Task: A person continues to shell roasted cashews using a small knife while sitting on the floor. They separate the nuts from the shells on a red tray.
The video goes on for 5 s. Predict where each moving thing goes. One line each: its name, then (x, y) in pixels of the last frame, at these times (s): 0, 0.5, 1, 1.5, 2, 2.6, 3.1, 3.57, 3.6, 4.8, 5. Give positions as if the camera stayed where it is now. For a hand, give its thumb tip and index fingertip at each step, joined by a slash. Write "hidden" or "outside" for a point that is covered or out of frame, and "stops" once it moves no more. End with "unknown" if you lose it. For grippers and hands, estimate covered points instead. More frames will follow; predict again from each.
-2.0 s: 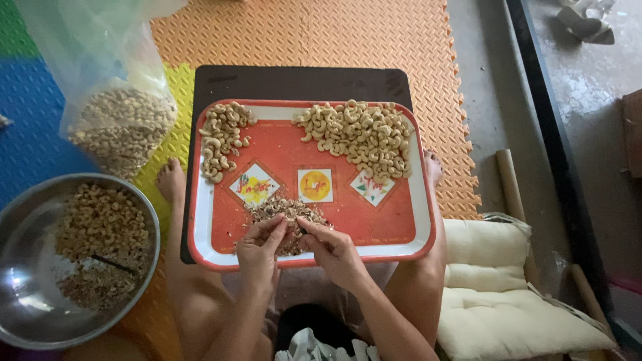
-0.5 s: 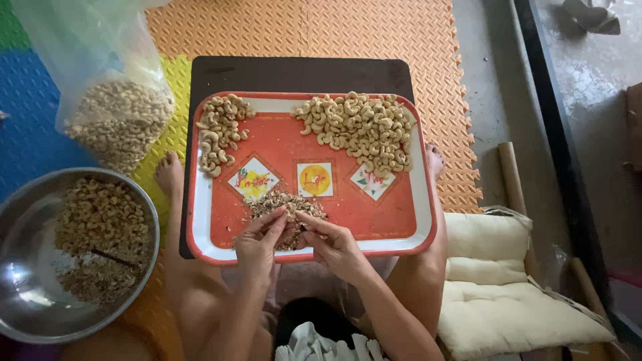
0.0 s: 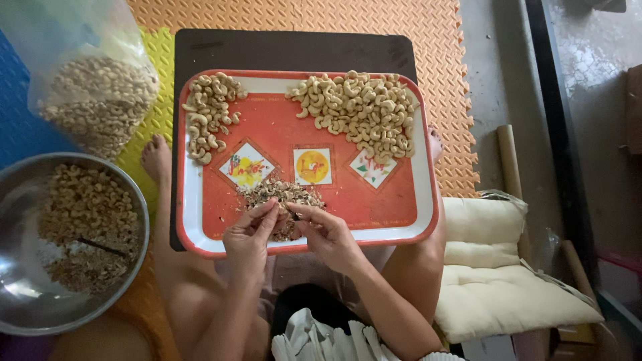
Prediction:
small dark knife: (296, 217) (291, 218) (293, 215) (292, 213) (304, 224) (303, 219) (307, 221) (301, 220) (302, 220) (307, 209) (308, 207)
right hand: (299, 229)/(290, 207) (296, 229)/(286, 206) (299, 227)/(287, 206) (296, 223)/(285, 205) (305, 219)/(293, 205) (307, 226)/(294, 205) (312, 225)/(296, 205) (305, 232)/(297, 207) (304, 233)/(297, 207) (316, 222)/(306, 192) (311, 219)/(304, 193)

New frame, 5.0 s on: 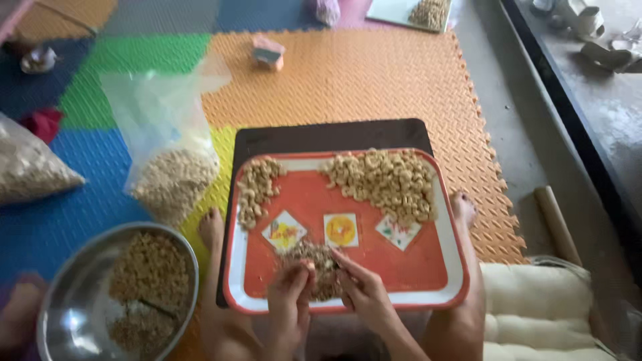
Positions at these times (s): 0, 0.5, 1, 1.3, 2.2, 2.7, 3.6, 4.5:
small dark knife: (337, 268) (328, 289) (328, 285) (327, 287) (340, 276) (325, 286) stops
right hand: (340, 279)/(333, 254) (334, 301)/(320, 275) (332, 298)/(322, 270) (331, 299)/(321, 272) (340, 290)/(333, 262) (328, 298)/(317, 274) (328, 299)/(318, 271) (328, 298)/(320, 267)

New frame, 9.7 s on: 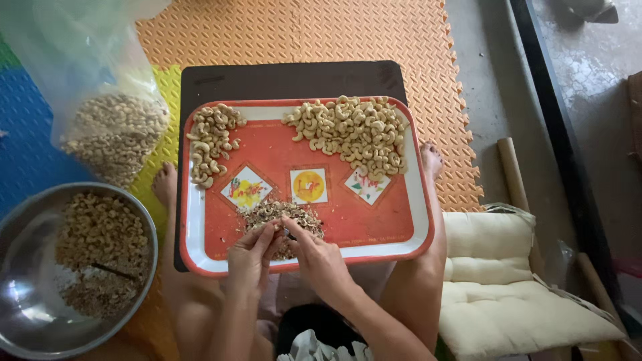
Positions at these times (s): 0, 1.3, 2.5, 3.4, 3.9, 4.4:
small dark knife: (291, 237) (294, 236) (304, 224) (299, 232) (298, 235) (292, 238)
right hand: (293, 248)/(285, 223) (300, 243)/(289, 222) (306, 237)/(303, 206) (301, 246)/(293, 215) (301, 246)/(292, 216) (295, 251)/(284, 225)

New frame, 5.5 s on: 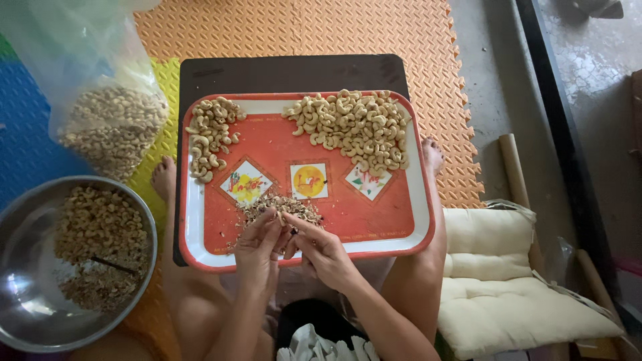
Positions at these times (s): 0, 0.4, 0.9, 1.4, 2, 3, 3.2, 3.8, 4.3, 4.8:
small dark knife: (294, 231) (295, 231) (291, 234) (292, 234) (298, 227) (293, 227) (291, 227) (300, 221) (297, 226) (301, 219)
left hand: (277, 229)/(272, 214) (276, 229)/(273, 215) (269, 227)/(284, 225) (280, 233)/(278, 221) (280, 228)/(278, 219) (284, 233)/(278, 222) (284, 233)/(278, 222) (277, 225)/(275, 214) (283, 231)/(281, 221) (280, 229)/(276, 219)
right hand: (299, 243)/(288, 218) (299, 241)/(287, 215) (291, 247)/(282, 216) (294, 246)/(283, 217) (300, 238)/(291, 212) (294, 239)/(286, 214) (292, 240)/(285, 214) (299, 236)/(296, 203) (296, 239)/(288, 211) (302, 233)/(295, 204)

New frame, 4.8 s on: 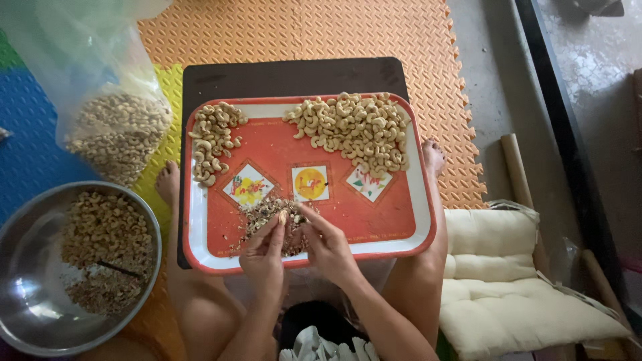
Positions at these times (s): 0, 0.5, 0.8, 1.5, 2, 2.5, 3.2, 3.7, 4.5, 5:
small dark knife: (303, 222) (297, 230) (296, 233) (296, 233) (295, 233) (309, 221) (298, 232) (299, 229) stops
left hand: (282, 232)/(278, 221) (285, 233)/(281, 221) (283, 235)/(282, 224) (280, 233)/(281, 224) (280, 234)/(283, 225) (283, 230)/(281, 222) (286, 240)/(286, 230) stops
right hand: (304, 235)/(296, 207) (298, 245)/(290, 213) (298, 246)/(289, 219) (297, 246)/(287, 217) (296, 246)/(288, 219) (309, 236)/(304, 206) (300, 245)/(289, 219) stops

